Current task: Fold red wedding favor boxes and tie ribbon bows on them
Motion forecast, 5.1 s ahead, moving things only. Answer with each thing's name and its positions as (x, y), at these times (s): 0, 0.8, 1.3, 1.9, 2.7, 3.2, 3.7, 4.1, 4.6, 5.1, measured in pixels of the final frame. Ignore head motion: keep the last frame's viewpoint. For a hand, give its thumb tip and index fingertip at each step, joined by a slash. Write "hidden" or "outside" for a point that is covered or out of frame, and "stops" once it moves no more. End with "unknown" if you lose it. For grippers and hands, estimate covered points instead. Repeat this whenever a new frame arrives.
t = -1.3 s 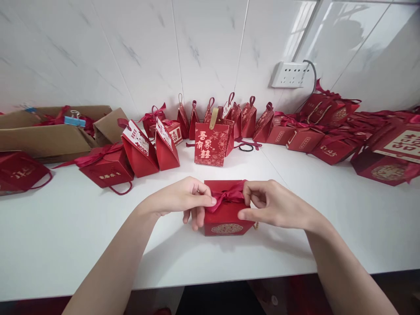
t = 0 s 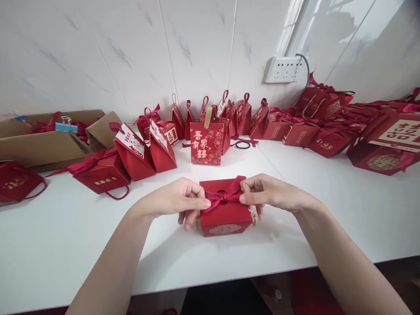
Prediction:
red favor box with satin bow and gold cord handle: (224, 210) (221, 214) (224, 216) (224, 221) (222, 223) (228, 226) stops
red and black wrapped candy: hidden hidden hidden hidden hidden hidden hidden (130, 230) hidden (212, 304)
left hand: (212, 206)/(198, 212) (207, 211)/(190, 215) (205, 212)/(189, 216) (207, 212)/(201, 202) (211, 208)/(212, 192) (76, 198)/(70, 185) unknown
right hand: (236, 203)/(253, 203) (246, 209)/(260, 206) (247, 215)/(267, 208) (241, 262)/(261, 268) (277, 271)/(259, 259) (264, 223)/(256, 209) (262, 232)/(254, 225) (260, 231)/(253, 228) stops

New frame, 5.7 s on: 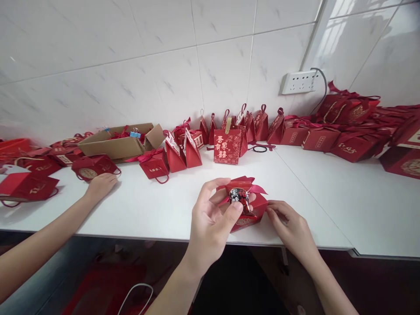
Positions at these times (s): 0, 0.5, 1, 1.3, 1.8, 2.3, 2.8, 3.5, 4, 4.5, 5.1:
red and black wrapped candy: (239, 200) (213, 181) (219, 184) (239, 193) (250, 201) (253, 208) (254, 210) (244, 208) (227, 203) (227, 203) (173, 181)
left hand: (242, 202)/(234, 182) (227, 195)/(217, 176) (228, 190)/(217, 171) (248, 206)/(237, 177) (259, 220)/(245, 178) (264, 232)/(243, 181) (265, 232)/(244, 183) (254, 224)/(237, 183) (237, 218)/(218, 182) (238, 216)/(220, 188) (181, 187)/(166, 178)

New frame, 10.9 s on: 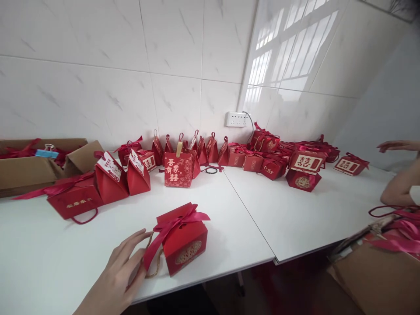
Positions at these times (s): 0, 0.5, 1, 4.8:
red and black wrapped candy: hidden (277, 251) (264, 254) hidden
left hand: (144, 260)/(155, 247) (148, 256)/(155, 246) (147, 257)/(153, 252) (139, 244)/(141, 261)

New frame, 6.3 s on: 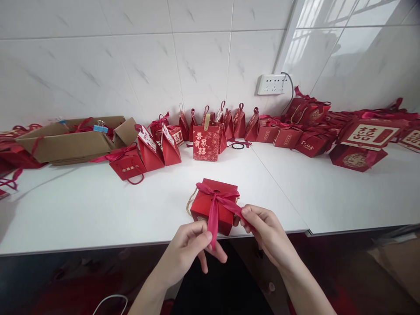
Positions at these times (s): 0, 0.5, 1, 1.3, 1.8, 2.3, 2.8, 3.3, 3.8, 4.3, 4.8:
red favor box with satin bow and gold cord handle: (215, 207) (212, 217) (215, 216) (216, 215) (215, 213) (214, 216) (211, 216) (211, 218) (211, 218) (212, 216) (214, 216)
left hand: (215, 231)/(213, 250) (190, 194)/(192, 197) (210, 208)/(214, 210) (211, 205)/(214, 208) (212, 206)/(214, 207) (213, 206)/(213, 208) (192, 199)/(180, 222) (191, 201)/(188, 217) (189, 201)/(188, 216) (190, 208)/(194, 201) (196, 213)/(193, 217)
right hand: (241, 208)/(246, 229) (242, 209)/(248, 233) (247, 211)/(257, 232) (230, 246)/(221, 278) (200, 248)/(201, 273) (212, 253)/(213, 284) (217, 183)/(227, 196) (219, 186)/(231, 202) (229, 193)/(238, 211) (246, 201)/(238, 194) (220, 231)/(225, 184)

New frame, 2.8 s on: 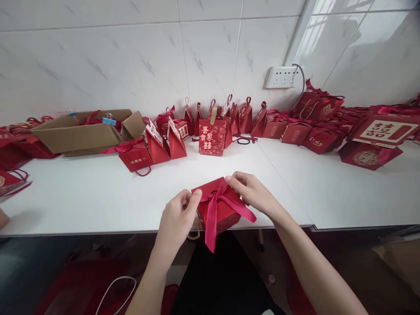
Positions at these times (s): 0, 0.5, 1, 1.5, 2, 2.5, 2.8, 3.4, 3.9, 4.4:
red favor box with satin bow and gold cord handle: (217, 207) (217, 209) (217, 209) (218, 207) (220, 207) (219, 213) (222, 214) stops
left hand: (199, 190)/(187, 211) (198, 193)/(195, 207) (196, 192)/(194, 206) (197, 198)/(200, 192) (203, 203)/(200, 207) (200, 206)/(204, 191) (200, 201)/(197, 199) (207, 193)/(194, 211) (202, 194)/(195, 214) (219, 222)/(222, 216)
right hand: (224, 176)/(232, 189) (225, 179)/(236, 195) (235, 185)/(244, 203) (252, 194)/(244, 187) (225, 221)/(231, 177) (221, 232)/(229, 176) (222, 236)/(238, 182) (239, 192)/(247, 211) (251, 206)/(247, 207) (236, 237)/(241, 188)

